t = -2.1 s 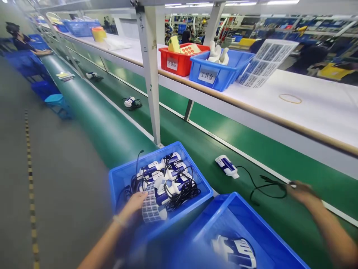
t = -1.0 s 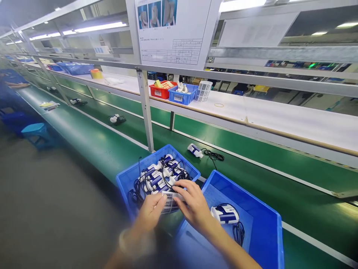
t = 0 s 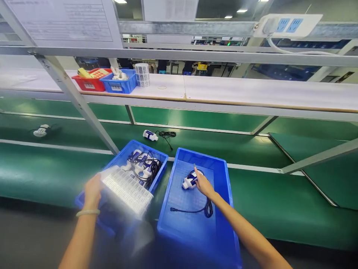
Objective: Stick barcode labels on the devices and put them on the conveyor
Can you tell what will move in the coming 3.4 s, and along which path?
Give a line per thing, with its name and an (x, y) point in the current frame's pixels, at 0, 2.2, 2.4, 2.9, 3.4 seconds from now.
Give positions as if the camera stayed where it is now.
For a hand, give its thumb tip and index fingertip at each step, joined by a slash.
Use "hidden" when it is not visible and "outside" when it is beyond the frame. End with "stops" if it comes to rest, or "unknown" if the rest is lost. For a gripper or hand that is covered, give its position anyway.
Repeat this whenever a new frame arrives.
blue and white corded device: (191, 180) (164, 211) stops
left hand: (100, 174)/(104, 176) (157, 211)/(157, 200) (157, 212)/(157, 199) (156, 214)/(155, 198) (155, 215)/(156, 204)
right hand: (197, 179)/(194, 168) (178, 218)/(175, 213) (179, 217)/(180, 212) (178, 221)/(179, 217) (174, 227)/(178, 213)

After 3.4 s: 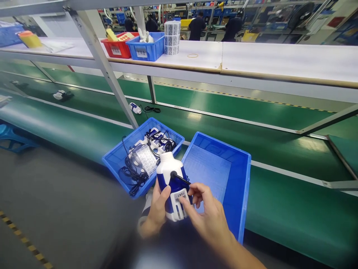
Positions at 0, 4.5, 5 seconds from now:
blue and white corded device: (173, 187) (136, 110) (136, 110)
left hand: (166, 184)/(168, 176) (111, 164)/(107, 168) (127, 170)/(126, 173)

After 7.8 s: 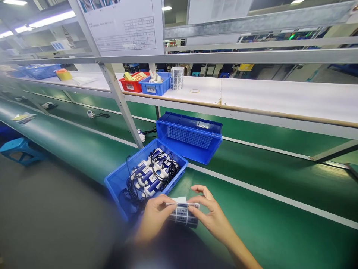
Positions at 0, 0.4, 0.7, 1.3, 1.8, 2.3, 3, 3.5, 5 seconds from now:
barcode label sheet: (183, 211) (177, 204) (182, 214) (181, 201) (204, 195) stops
blue and white corded device: hidden hidden hidden hidden (148, 185) (150, 183) (146, 187) (141, 174) hidden
small barcode label: hidden hidden (183, 208) (197, 182) (220, 186) (208, 180) (175, 172) (166, 156) (174, 183)
left hand: (176, 205)/(177, 208) (178, 208)/(178, 212) (178, 207)/(175, 215) (181, 193)/(181, 195) (147, 184)/(146, 185) (151, 185)/(151, 187) (140, 182)/(142, 188) (132, 165)/(127, 176) unknown
right hand: (188, 206)/(188, 208) (184, 210)/(186, 218) (186, 210)/(187, 218) (196, 203)/(198, 186) (212, 191)/(221, 187) (202, 188)/(208, 181) (173, 185)/(177, 173) (159, 177)/(167, 159) (176, 186)/(176, 186)

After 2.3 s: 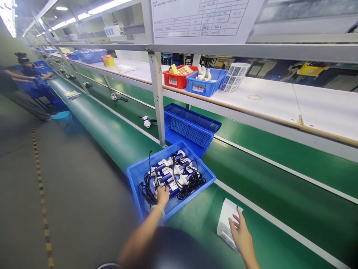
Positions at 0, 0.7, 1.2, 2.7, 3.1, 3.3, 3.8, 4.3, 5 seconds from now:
blue and white corded device: (168, 186) (164, 190) (169, 184) hidden (168, 227) (167, 239) (165, 245) (169, 240) (178, 250)
small barcode label: (239, 208) (203, 188) (196, 168) (224, 226) (182, 245) (176, 243) (174, 241) (177, 239) (180, 236)
left hand: (169, 189)/(168, 190) (159, 184)/(160, 190) (161, 171)/(154, 181) unknown
right hand: (230, 216)/(238, 209) (198, 203)/(204, 189) (185, 190)/(196, 170) (229, 234)/(227, 232) (191, 239)/(184, 222) (184, 237)/(186, 216) (185, 238)/(186, 220) (186, 236)/(187, 219) (186, 228)/(188, 198)

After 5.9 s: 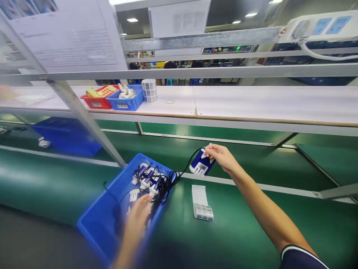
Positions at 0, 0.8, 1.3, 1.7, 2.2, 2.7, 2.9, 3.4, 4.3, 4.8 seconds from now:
blue and white corded device: (202, 161) (212, 150) (140, 151) stops
blue and white corded device: hidden (134, 204) (134, 204) (134, 204) (134, 204) (134, 202) (133, 204) (106, 221) outside outside
small barcode label: hidden hidden hidden hidden hidden hidden (196, 210) (160, 212) outside outside
left hand: (150, 204)/(148, 196) (137, 210)/(134, 210) (132, 219)/(129, 216) (120, 232)/(119, 230) (130, 230)/(127, 226) (131, 206)/(130, 206) (126, 209)/(128, 207) (70, 231)/(88, 230) (83, 265)/(105, 266) (84, 267)/outside
right hand: (204, 149)/(206, 152) (211, 154)/(212, 153) (200, 210)/(201, 205) (203, 214)/(204, 212) (206, 214)/(206, 215) unknown

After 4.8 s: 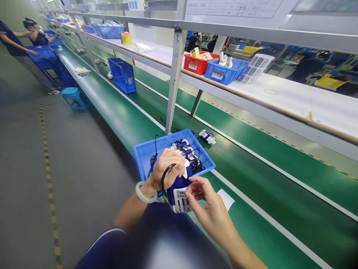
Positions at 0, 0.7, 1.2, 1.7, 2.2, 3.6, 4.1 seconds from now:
blue and white corded device: (179, 187) (180, 185) (183, 187) (236, 183) (298, 193) (290, 195) (290, 195)
left hand: (182, 165)/(179, 178) (185, 166)/(181, 178) (189, 167)/(184, 179) (190, 176)/(191, 167) (204, 172)/(196, 174) (176, 158)/(172, 155) (168, 166)/(164, 164)
right hand: (188, 192)/(188, 181) (188, 194)/(188, 180) (194, 190)/(189, 168) (248, 183)/(231, 178) (311, 192)/(303, 184) (261, 197)/(259, 197) (213, 209)/(214, 207)

